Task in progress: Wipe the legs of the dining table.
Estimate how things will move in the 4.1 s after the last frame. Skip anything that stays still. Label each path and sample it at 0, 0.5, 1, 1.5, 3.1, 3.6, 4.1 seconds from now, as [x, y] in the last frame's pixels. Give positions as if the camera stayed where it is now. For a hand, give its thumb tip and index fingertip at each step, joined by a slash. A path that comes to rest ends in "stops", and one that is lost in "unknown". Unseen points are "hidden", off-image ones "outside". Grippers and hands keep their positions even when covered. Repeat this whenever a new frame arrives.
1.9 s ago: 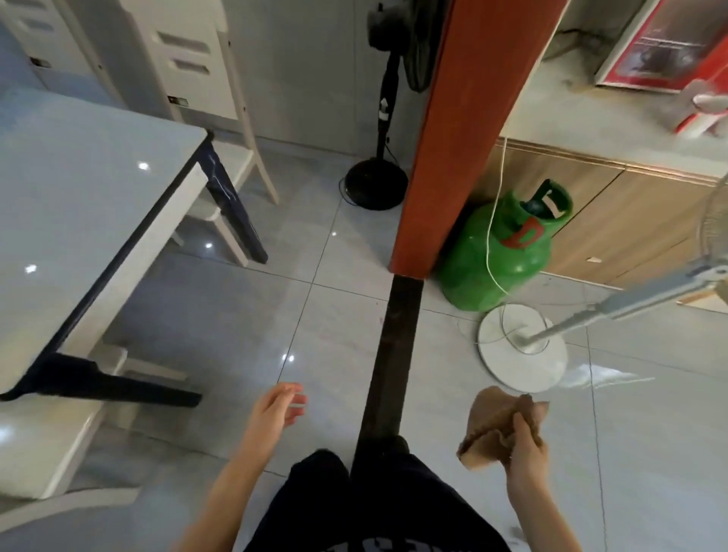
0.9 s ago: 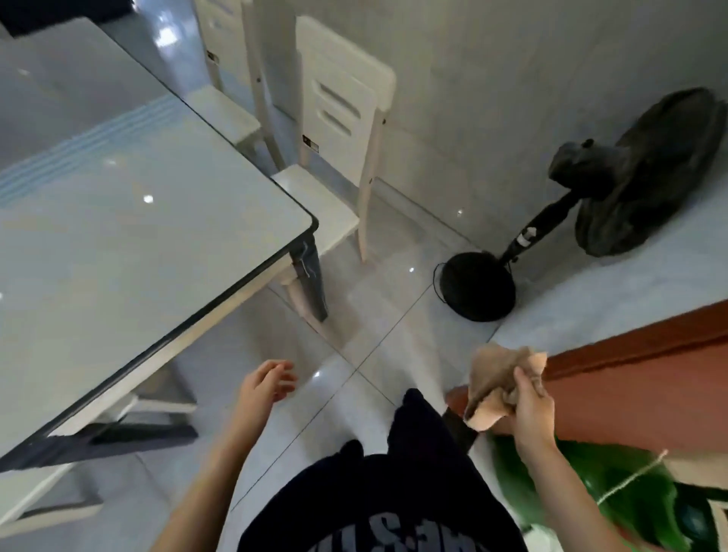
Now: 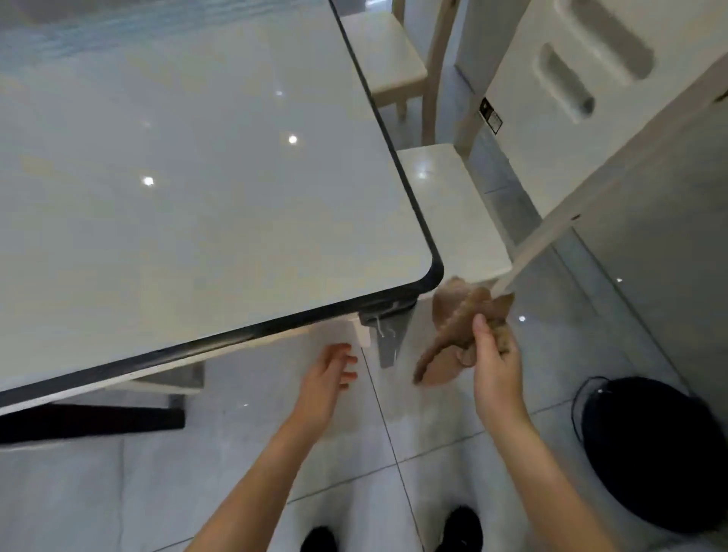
brown cleaning cloth: [458, 327] [417, 312] [403, 341] [402, 328] [386, 320] [390, 320] [394, 315]
left hand: [343, 352]/[355, 350] [373, 314]/[383, 296] [380, 298]/[389, 287] [377, 319]/[383, 295] [392, 275]/[389, 266] [392, 285]/[391, 273] [392, 299]/[385, 289]
right hand: [476, 317]/[465, 312] [404, 322]/[410, 291] [390, 341]/[408, 322] [389, 327]/[413, 308] [366, 332]/[385, 303] [380, 322]/[397, 308] [402, 316]/[421, 308]

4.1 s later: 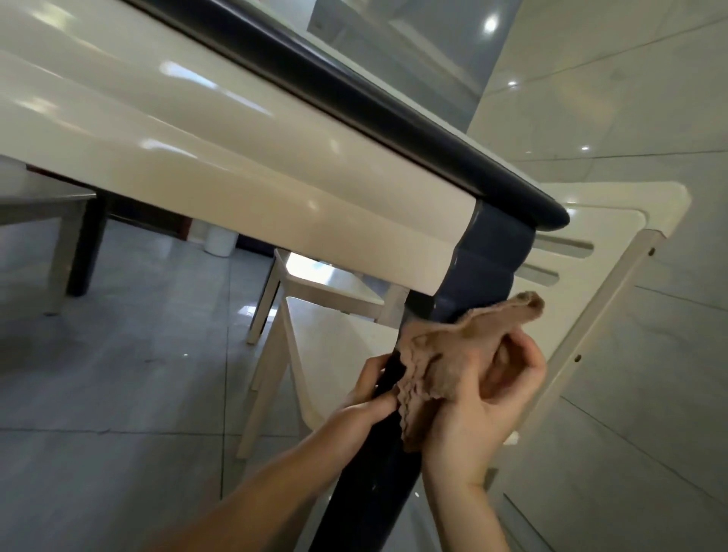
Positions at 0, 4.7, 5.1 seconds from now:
brown cleaning cloth: [453, 353] outside outside
right hand: [472, 343]/[508, 320] [408, 514]/[371, 504] [403, 543]/[422, 501]

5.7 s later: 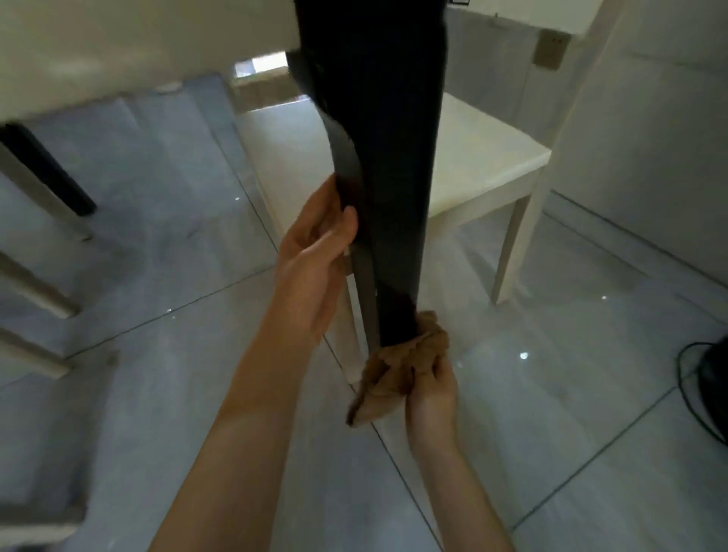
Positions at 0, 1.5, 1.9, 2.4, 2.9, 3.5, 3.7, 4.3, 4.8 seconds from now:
brown cleaning cloth: [398, 366] hidden hidden hidden hidden hidden hidden hidden outside

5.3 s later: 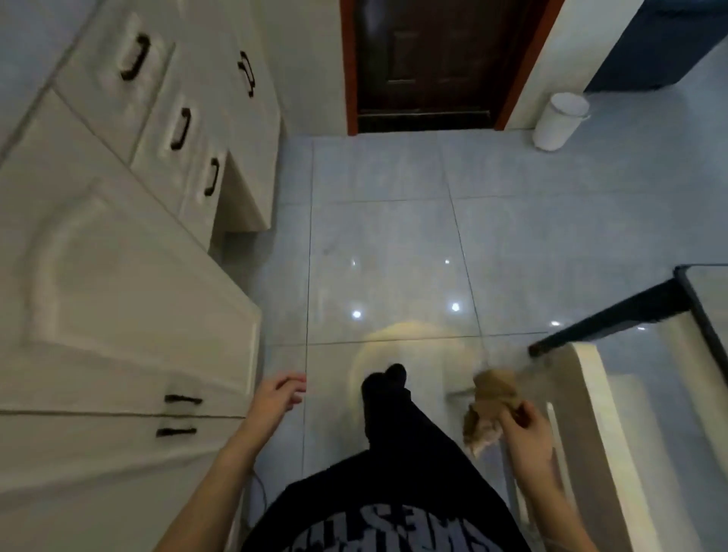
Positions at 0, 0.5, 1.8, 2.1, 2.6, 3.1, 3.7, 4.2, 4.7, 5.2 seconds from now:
brown cleaning cloth: [489, 406] [469, 210] [659, 130] [714, 126] outside outside outside outside outside outside
left hand: [296, 382]/[307, 384] [305, 255]/[311, 260] [547, 74]/[547, 80] [597, 65]/[595, 72] outside outside outside outside outside outside
right hand: [498, 413]/[495, 412] [478, 214]/[475, 211] [664, 134]/[664, 132] [716, 130]/[716, 128] outside outside outside outside outside outside

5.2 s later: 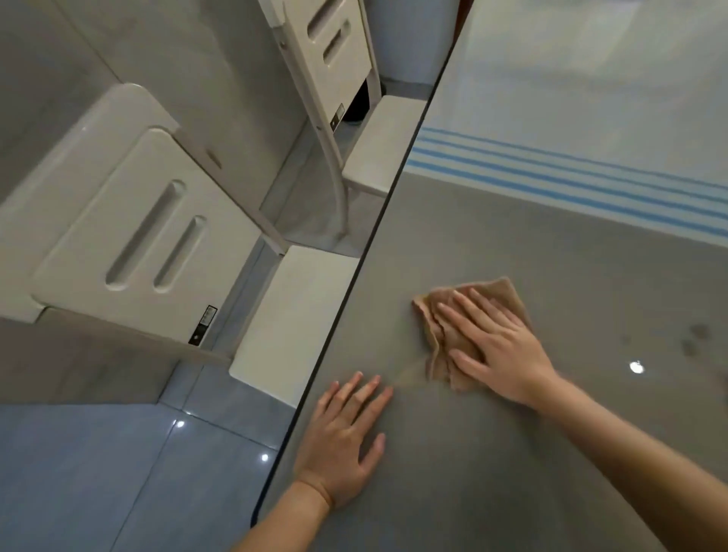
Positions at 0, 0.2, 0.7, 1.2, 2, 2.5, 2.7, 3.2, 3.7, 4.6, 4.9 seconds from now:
brown cleaning cloth: [469, 328] [460, 229] [463, 461] [426, 228] [630, 313] [715, 492] [707, 319] [704, 412] [480, 414] [588, 320] [543, 257]
left hand: [382, 437]/[388, 387] [383, 436]/[389, 386] [384, 440]/[389, 387] [387, 441]/[392, 389] [383, 435]/[386, 387] [385, 434]/[386, 386] [386, 434]/[385, 386] [390, 428]/[373, 391] [389, 430]/[385, 396] [378, 441]/[389, 393] [378, 440]/[388, 390]
right hand: [451, 352]/[443, 302] [439, 239]/[444, 208] [409, 436]/[402, 386] [405, 241]/[407, 210] [597, 314]/[620, 285] [680, 499]/[688, 443] [665, 310]/[698, 289] [667, 416]/[680, 364] [462, 453]/[449, 402] [569, 335]/[571, 295] [514, 262]/[525, 232]

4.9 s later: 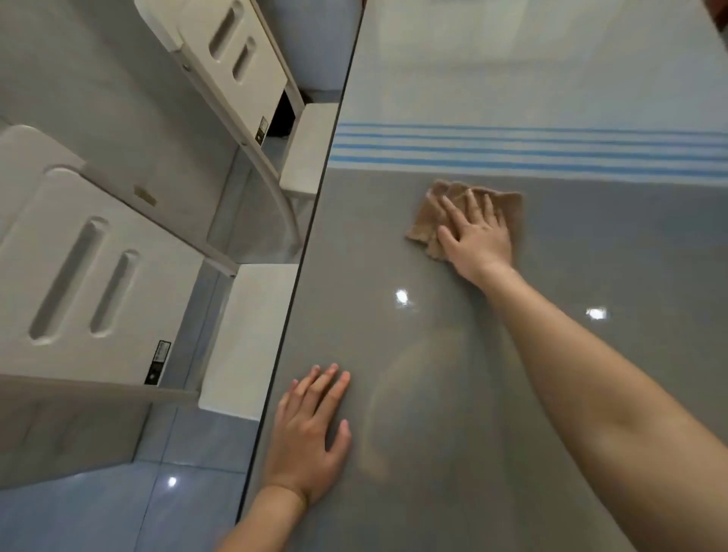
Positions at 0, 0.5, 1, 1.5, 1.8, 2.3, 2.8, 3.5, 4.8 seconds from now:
brown cleaning cloth: [466, 219] [595, 532] [668, 485] outside [584, 244] outside outside outside outside
left hand: [345, 422]/[347, 373] [346, 419]/[343, 375] [537, 386]/[536, 341] [592, 363]/[599, 321] [597, 371]/[605, 327] [605, 363]/[601, 324] [603, 361]/[597, 320] [589, 363]/[589, 324] outside
right hand: [441, 228]/[447, 199] outside/[560, 491] [625, 474]/[637, 426] outside [561, 255]/[551, 222] outside outside outside outside

